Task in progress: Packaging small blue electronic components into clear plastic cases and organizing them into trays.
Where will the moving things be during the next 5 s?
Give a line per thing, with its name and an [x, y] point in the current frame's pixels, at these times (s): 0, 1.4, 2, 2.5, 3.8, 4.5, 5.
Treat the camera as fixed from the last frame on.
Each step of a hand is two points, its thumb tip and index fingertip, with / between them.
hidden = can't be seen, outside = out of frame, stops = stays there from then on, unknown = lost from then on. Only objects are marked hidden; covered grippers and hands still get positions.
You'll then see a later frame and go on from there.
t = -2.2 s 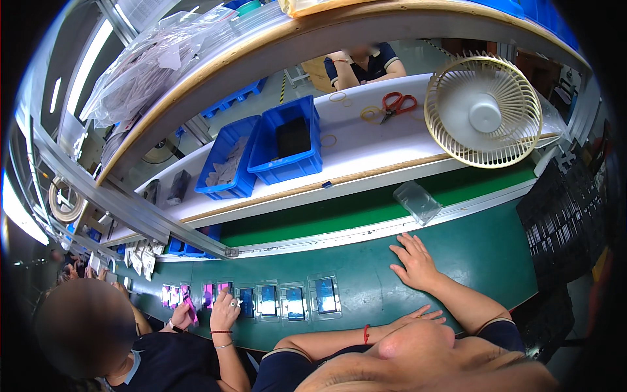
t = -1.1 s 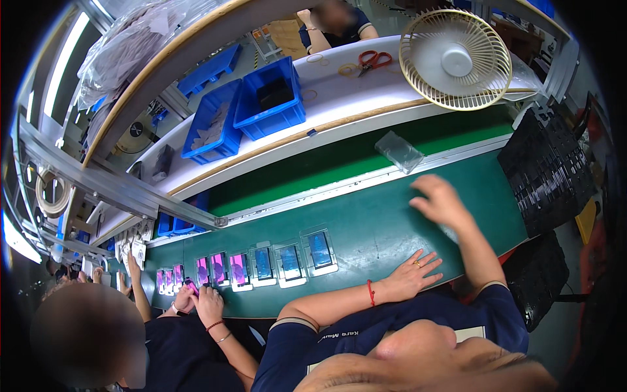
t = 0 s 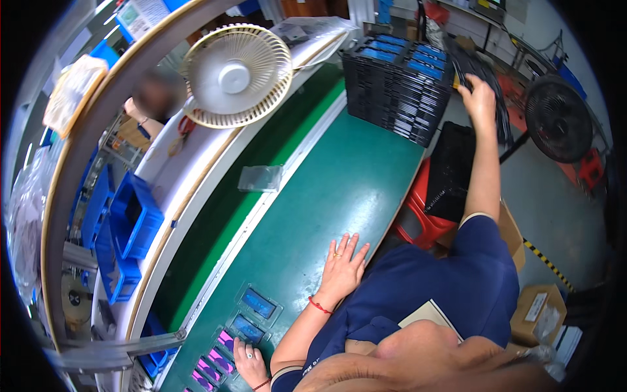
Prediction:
black plastic tray: [482, 86] [455, 176] stops
stack of clear plastic cases: [261, 178] [259, 186] [304, 225] [306, 232] [293, 259] [291, 264] [282, 269]
clear plastic case: hidden hidden hidden hidden hidden [295, 243] [307, 229]
left hand: [363, 263]/[368, 245] [325, 247]/[322, 236] [297, 230]/[300, 233] [299, 236]/[304, 237] [287, 264]/[290, 265] [282, 270]/[284, 271] [280, 282]/[281, 281]
right hand: [460, 87]/[466, 76] [272, 199]/[261, 174] [313, 222]/[304, 210] [311, 236]/[303, 214] [300, 266]/[288, 241] [303, 255]/[295, 236] [290, 282]/[275, 261]

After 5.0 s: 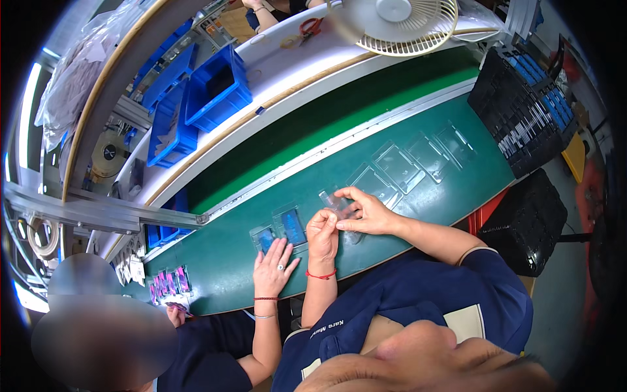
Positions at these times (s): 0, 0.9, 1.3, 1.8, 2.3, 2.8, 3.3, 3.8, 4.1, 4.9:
stack of clear plastic cases: [338, 206] [317, 216] [326, 157] [379, 97] stops
clear plastic case: hidden hidden [311, 221] [322, 214] [324, 209] stops
left hand: [330, 217]/[332, 217] [311, 231]/[314, 233] [292, 227]/[295, 229] [304, 216]/[301, 212] [303, 215]/[292, 203] [301, 215]/[296, 208] [302, 216]/[301, 210] [303, 218]/[303, 213] [303, 217]/[303, 213] [298, 216]/[298, 213]
right hand: [340, 223]/[336, 195] [324, 240]/[319, 198] [330, 177]/[334, 147] [456, 136]/[469, 131] [529, 95]/[539, 91] [547, 80]/[559, 88] [534, 80]/[552, 92] [530, 89]/[550, 100] [528, 91]/[548, 98] [512, 54]/[529, 54]

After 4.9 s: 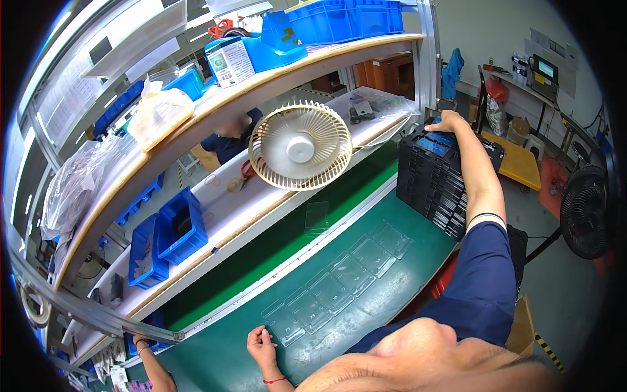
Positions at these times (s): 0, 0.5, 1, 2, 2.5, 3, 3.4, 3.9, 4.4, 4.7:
stack of blue batteries: [438, 137] [434, 143] [422, 138] [317, 316] [280, 347] [284, 341] [291, 336] [310, 321] [312, 316] [319, 311]
flat blue battery: hidden hidden hidden hidden hidden [283, 336] [311, 308] [304, 310] stops
flat blue battery: hidden hidden hidden hidden hidden hidden hidden [326, 303] [331, 291] [331, 291]
flat blue battery: hidden hidden hidden hidden hidden hidden hidden hidden [326, 302] [360, 263]
left hand: [264, 331]/[264, 328] [265, 331]/[265, 329] [266, 331]/[267, 329] [334, 327]/[329, 308] [293, 349]/[286, 337] [300, 344]/[290, 333] [304, 338]/[297, 326] [326, 324]/[320, 314] [329, 315]/[322, 304] [334, 314]/[325, 300]
right hand: [426, 129]/[444, 118] [419, 140]/[436, 123] [411, 151]/[428, 130] [307, 319]/[306, 305] [289, 313]/[280, 300] [297, 329]/[287, 313] [321, 304]/[312, 287] [328, 299]/[318, 284] [332, 299]/[331, 290] [359, 263]/[363, 260]

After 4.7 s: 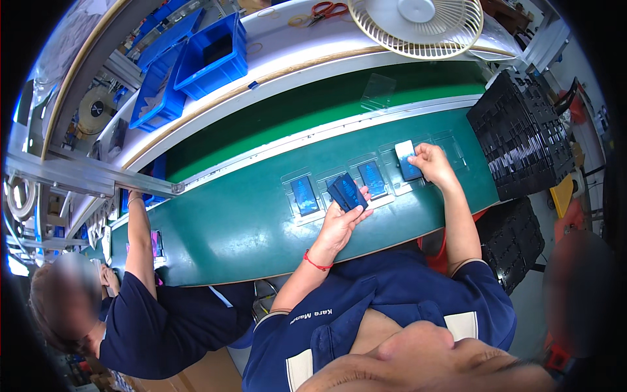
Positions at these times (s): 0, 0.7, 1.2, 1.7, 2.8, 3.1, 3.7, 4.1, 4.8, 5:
black plastic tray: [541, 118] [541, 118] [541, 118] [541, 118] [541, 118] [541, 118] [545, 123] [567, 228] [510, 244] [496, 247]
clear plastic case: [372, 181] [372, 181] [372, 181] [372, 181] [190, 245] [193, 239] stops
clear plastic case: [333, 188] [333, 188] [333, 188] [342, 193] [175, 250] [175, 250] [175, 250] [175, 250] hidden hidden
clear plastic case: [304, 197] [304, 197] [304, 197] [300, 198] [155, 259] [155, 259] hidden hidden hidden hidden
flat blue battery: [304, 195] [304, 195] [304, 195] [302, 196] [156, 257] [156, 257] hidden hidden hidden hidden
flat blue battery: [332, 184] [332, 184] [332, 184] [341, 190] [175, 249] [175, 249] [175, 249] [175, 249] hidden hidden
flat blue battery: [372, 178] [372, 178] [372, 178] [372, 178] [190, 245] [193, 238] stops
flat blue battery: [408, 161] [211, 228] stops
flat blue battery: hidden [437, 155] [236, 221] stops
flat blue battery: hidden [357, 191] [380, 192] [451, 151] [264, 212] stops
left hand: [362, 205]/[356, 184] [375, 201]/[374, 188] [392, 204]/[394, 193] [353, 199]/[344, 180] [218, 219]/[207, 214] [352, 249]/[358, 231] [369, 255]/[385, 241] [366, 255]/[382, 244] [364, 255]/[380, 242] [369, 256]/[384, 243]
right hand: [406, 161]/[410, 160] [433, 154]/[438, 153] [388, 193]/[390, 184] [455, 155]/[457, 143] [360, 163]/[361, 141] [524, 117]/[531, 106] [543, 138]/[549, 126] [558, 196]/[565, 200] [497, 220]/[507, 220] [503, 223]/[516, 223]

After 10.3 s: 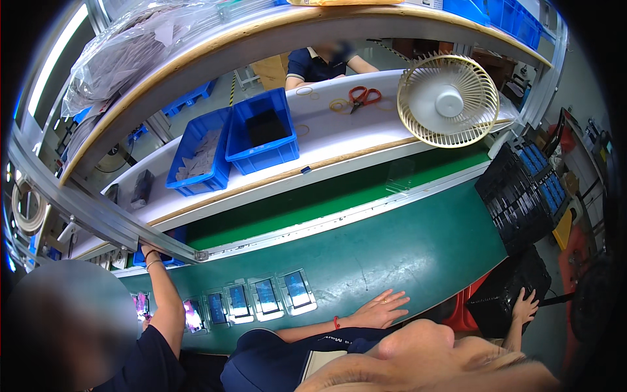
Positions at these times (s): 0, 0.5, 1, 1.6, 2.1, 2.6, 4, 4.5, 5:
left hand: [392, 319]/[406, 312] [392, 319]/[405, 312] [390, 319]/[405, 312] [386, 318]/[400, 311] [391, 317]/[404, 310] [395, 316]/[408, 308] [404, 317]/[414, 303] [399, 324]/[413, 298] [433, 281]/[449, 255]

